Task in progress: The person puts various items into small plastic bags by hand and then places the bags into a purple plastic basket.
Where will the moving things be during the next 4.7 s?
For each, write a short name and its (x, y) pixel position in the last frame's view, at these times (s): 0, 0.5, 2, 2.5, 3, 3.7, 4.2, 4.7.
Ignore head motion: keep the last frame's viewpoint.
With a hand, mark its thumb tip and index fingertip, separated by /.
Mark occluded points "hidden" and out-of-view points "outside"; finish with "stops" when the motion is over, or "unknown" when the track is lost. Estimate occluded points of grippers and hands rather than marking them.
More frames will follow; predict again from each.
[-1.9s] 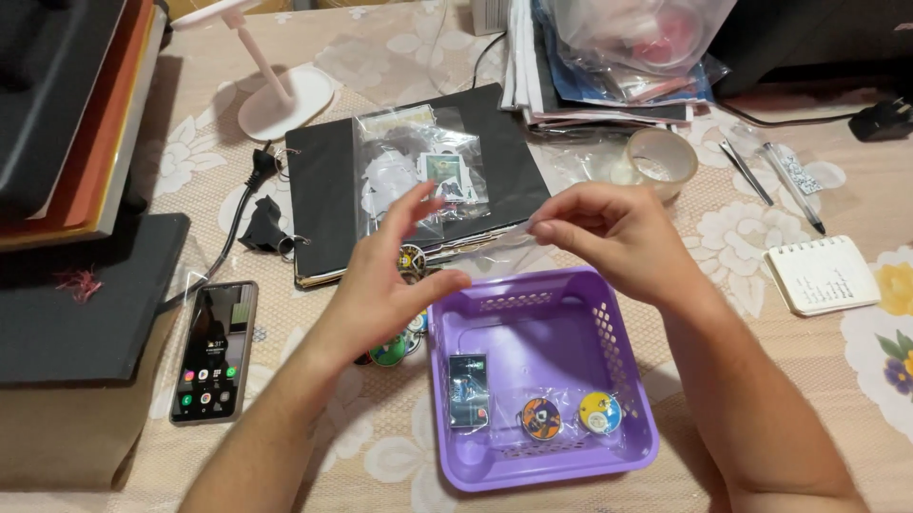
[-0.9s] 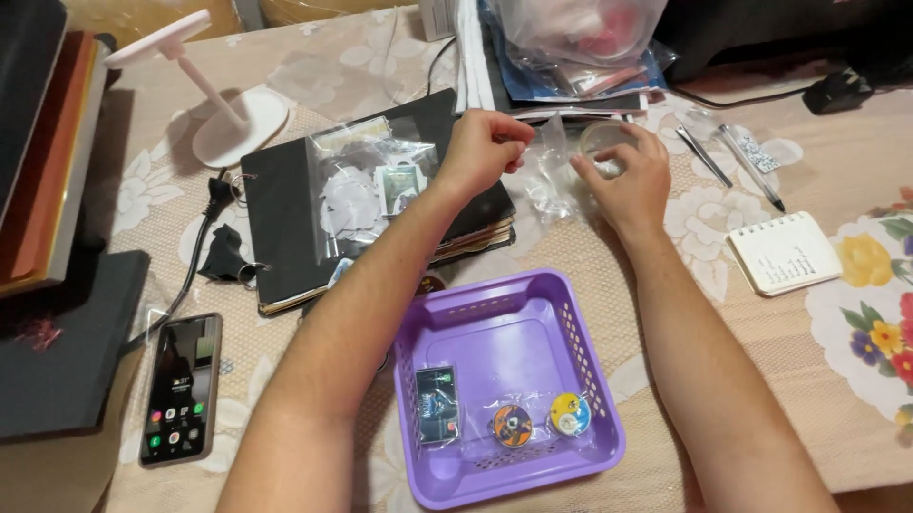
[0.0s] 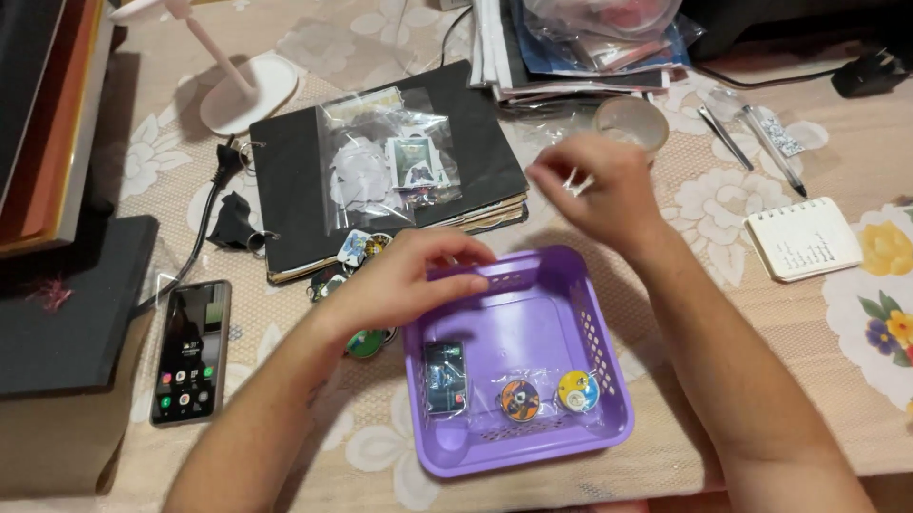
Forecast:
dark rectangular card packet: (444, 378) (447, 384) (470, 143) stops
orange and purple round keychain tag: (519, 400) (519, 400) (518, 400) (515, 309) (500, 265) (476, 312) (480, 377) (477, 372)
small clear plastic bag: (508, 400) (508, 400) (499, 406) (495, 313) (490, 275) (473, 297) (557, 171) (567, 177)
left hand: (484, 285)/(497, 265) (419, 321)/(425, 301) (414, 316)/(419, 312) (501, 348)/(496, 292) (483, 295)/(494, 247) (512, 329)/(503, 305) (511, 382)/(506, 352) (549, 198)/(566, 188)
right hand: (529, 172)/(536, 168) (450, 375)/(453, 337) (536, 413)/(492, 381) (521, 333)/(494, 305) (503, 277)/(539, 274) (479, 300)/(484, 292) (570, 166)/(575, 164) (583, 168)/(581, 156)

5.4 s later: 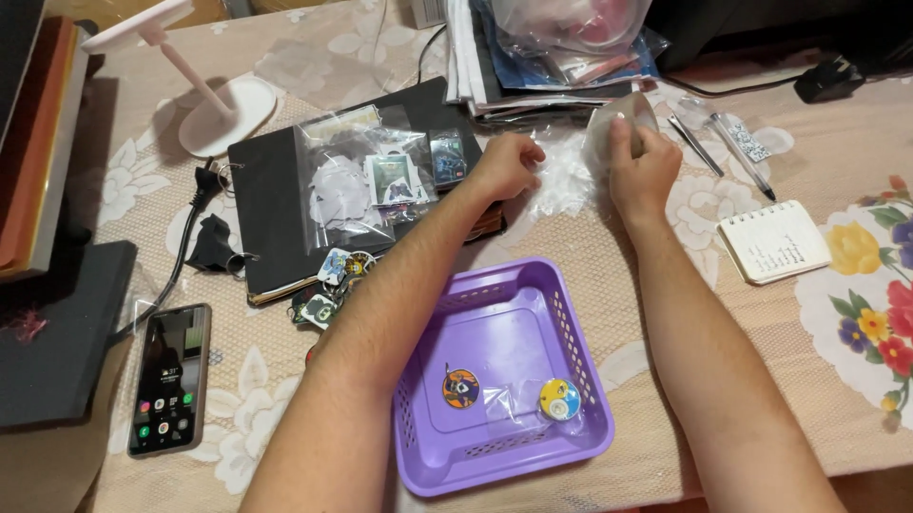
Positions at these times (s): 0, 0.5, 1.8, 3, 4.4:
roll of clear tape: (619, 131) (587, 151) (566, 158) (566, 158) (627, 134)
yellow and blue round keychain tag: (558, 399) (558, 399) (472, 338) (481, 366) (481, 366)
small clear plastic bag: (559, 168) (546, 183) hidden hidden hidden
small clear plastic bag: (531, 405) (531, 405) (463, 345) (474, 240) (551, 170)
left hand: (537, 186)/(543, 159) (542, 189)/(542, 151) (485, 357)/(497, 328) (464, 311)/(463, 303) (517, 180)/(515, 167)
right hand: (614, 121)/(622, 154) (575, 130)/(596, 129) (504, 352)/(507, 330) (509, 233)/(508, 213) (642, 130)/(634, 169)

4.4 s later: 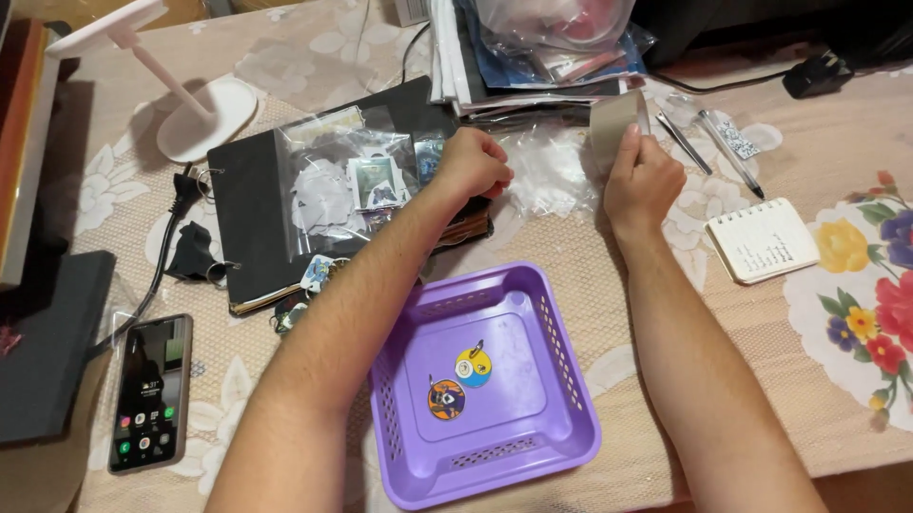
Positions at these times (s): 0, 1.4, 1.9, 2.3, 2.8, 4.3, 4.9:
roll of clear tape: (618, 131) (562, 150) stops
yellow and blue round keychain tag: (474, 368) (446, 299) (442, 286) (467, 310) (467, 295) (448, 325) (446, 317)
metal key ring: (479, 348) (471, 298) (467, 278) (488, 286) (493, 272) (473, 319) (477, 303)
left hand: (508, 178)/(507, 165) (461, 315)/(453, 290) (433, 299)/(439, 292) (417, 324)/(441, 304) (424, 302)/(440, 290) (406, 321)/(423, 316) (373, 370)/(420, 313)
right hand: (633, 127)/(626, 166) (472, 296)/(472, 293) (477, 300)/(475, 243) (487, 280)/(493, 271) (489, 277)/(498, 263) (474, 301)/(477, 315) (487, 300)/(486, 288)

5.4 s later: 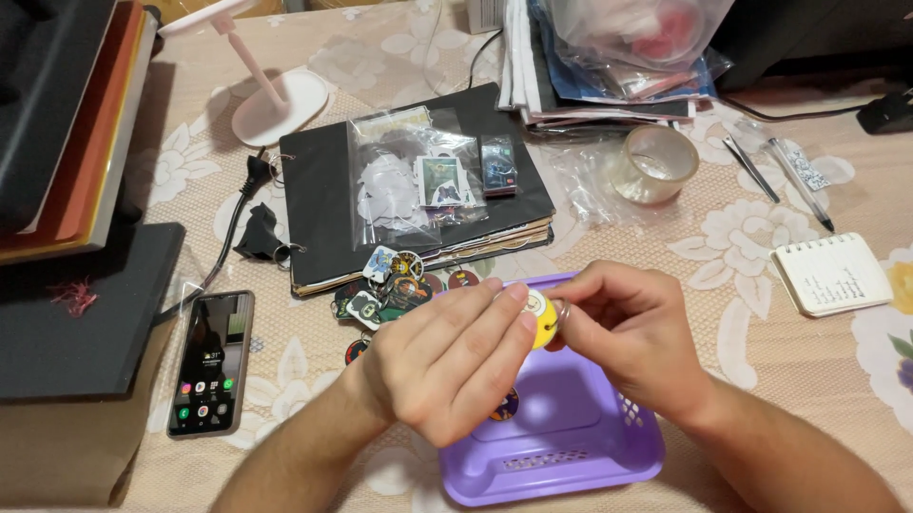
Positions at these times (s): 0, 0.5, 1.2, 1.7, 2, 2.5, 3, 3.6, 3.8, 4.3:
orange and purple round keychain tag: (504, 405) (504, 405) (504, 405) (504, 405) (504, 405) (504, 405) (504, 405) (507, 393) (514, 377) (559, 275)
metal key ring: (559, 312) (558, 318) (554, 309) (552, 324) (550, 331) (568, 324) (580, 319) (585, 314) stops
left hand: (525, 346)/(528, 321) (544, 353)/(537, 331) (525, 357)/(536, 322) (522, 361)/(534, 332) (492, 344)/(492, 340) (475, 332)/(480, 349) (480, 369)/(479, 380) (492, 366)/(497, 377) (542, 349)/(545, 344) (586, 299)/(588, 276)
right hand: (550, 311)/(545, 305) (541, 320)/(523, 329) (544, 304)/(531, 316) (546, 318)/(543, 325) (549, 330)/(540, 324) (570, 301)/(567, 320) (600, 319)/(614, 339) (586, 342)/(575, 304) (574, 362)/(549, 302) (586, 292)/(589, 291)

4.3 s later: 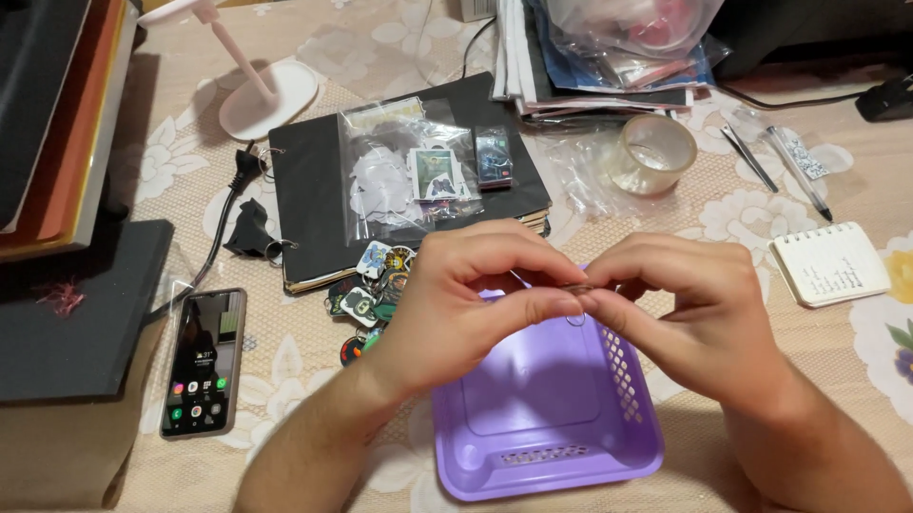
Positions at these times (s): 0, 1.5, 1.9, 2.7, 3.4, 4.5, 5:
orange and purple round keychain tag: (549, 289) (575, 254) (565, 265) (575, 264) (573, 258) (576, 285) (584, 269)
metal key ring: (576, 289) (590, 276) (591, 290) (603, 258) (592, 251) (590, 280) (598, 264)
left hand: (581, 304)/(582, 280) (575, 283)/(578, 256) (569, 289)/(570, 272) (583, 271)/(577, 254) (581, 288)/(590, 267) (550, 282)/(576, 272) (589, 302)/(588, 280)
right hand: (581, 295)/(584, 294) (616, 262)/(622, 242) (596, 282)/(598, 270) (612, 254)/(637, 245) (599, 244)/(612, 248) (606, 309)/(607, 276) (590, 264)/(581, 247)

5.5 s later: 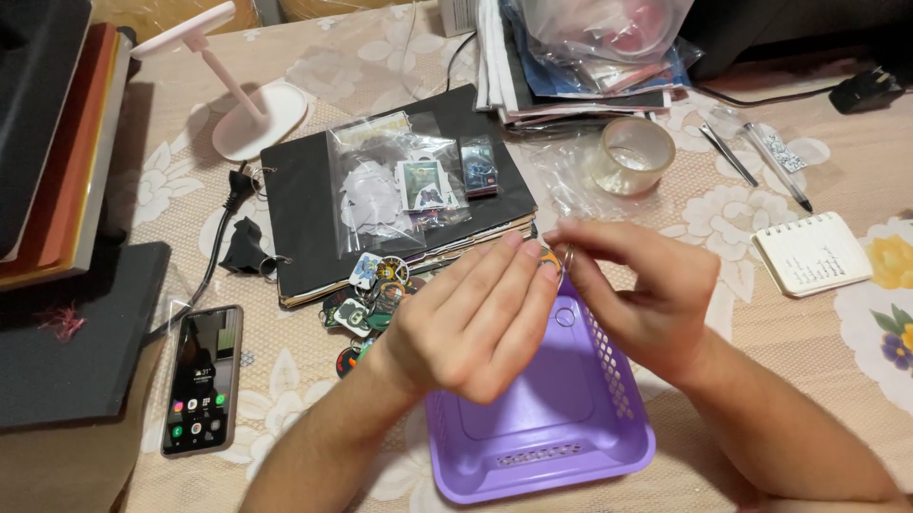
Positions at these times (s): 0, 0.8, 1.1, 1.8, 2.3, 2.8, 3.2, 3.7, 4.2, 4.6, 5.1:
orange and purple round keychain tag: (549, 264) (549, 267) (548, 268) hidden hidden (454, 347) (454, 347) (454, 347) hidden hidden hidden
green round keychain: (368, 357) (368, 357) (368, 357) (368, 357) (368, 357) (368, 357) (366, 369) (508, 337) (528, 290) (566, 312) (556, 284)
metal key ring: (565, 259) (570, 267) (564, 261) hidden hidden (571, 310) stops
left hand: (549, 294)/(553, 276) (554, 318)/(558, 284) (547, 316)/(558, 281) (468, 321)/(477, 336) (468, 322)/(476, 332) (361, 353)/(358, 341) (357, 355)/(369, 356) (509, 311)/(514, 310) (548, 295)/(541, 299) (556, 315)/(556, 320) (550, 300)/(552, 255)
right hand: (569, 253)/(568, 230) (554, 265)/(566, 308) (562, 262)/(556, 262) (561, 303)/(559, 318) (557, 300)/(555, 315) (574, 328)/(574, 312) (578, 325)/(568, 293) (539, 347)/(531, 305) (567, 311)/(566, 292) (573, 304)/(572, 287) (586, 267)/(604, 261)

